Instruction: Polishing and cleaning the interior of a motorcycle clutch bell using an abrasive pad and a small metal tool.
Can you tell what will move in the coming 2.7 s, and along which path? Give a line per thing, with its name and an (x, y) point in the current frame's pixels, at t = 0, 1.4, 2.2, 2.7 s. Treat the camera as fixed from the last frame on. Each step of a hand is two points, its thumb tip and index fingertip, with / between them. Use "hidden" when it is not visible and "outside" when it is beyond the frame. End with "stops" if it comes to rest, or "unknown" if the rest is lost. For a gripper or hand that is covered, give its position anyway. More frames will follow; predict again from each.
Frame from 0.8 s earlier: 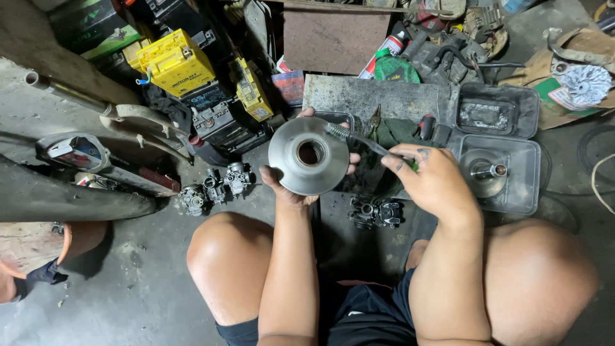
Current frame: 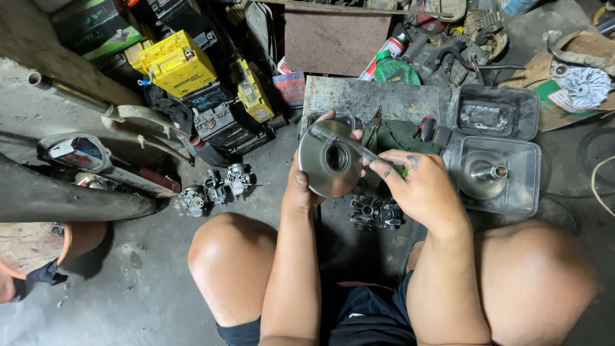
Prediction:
round steel pulley disc: (331, 159) (318, 144) (312, 144) (313, 144)
small brush with green and black handle: (361, 151) (348, 144) (355, 141) (347, 145)
left hand: (296, 177)/(332, 112) (329, 175)/(293, 112) (330, 171)/(283, 115) (334, 174)/(285, 117)
right hand: (377, 164)/(375, 166) (368, 160)/(365, 162) (371, 155)/(371, 156) (365, 158)/(364, 159)

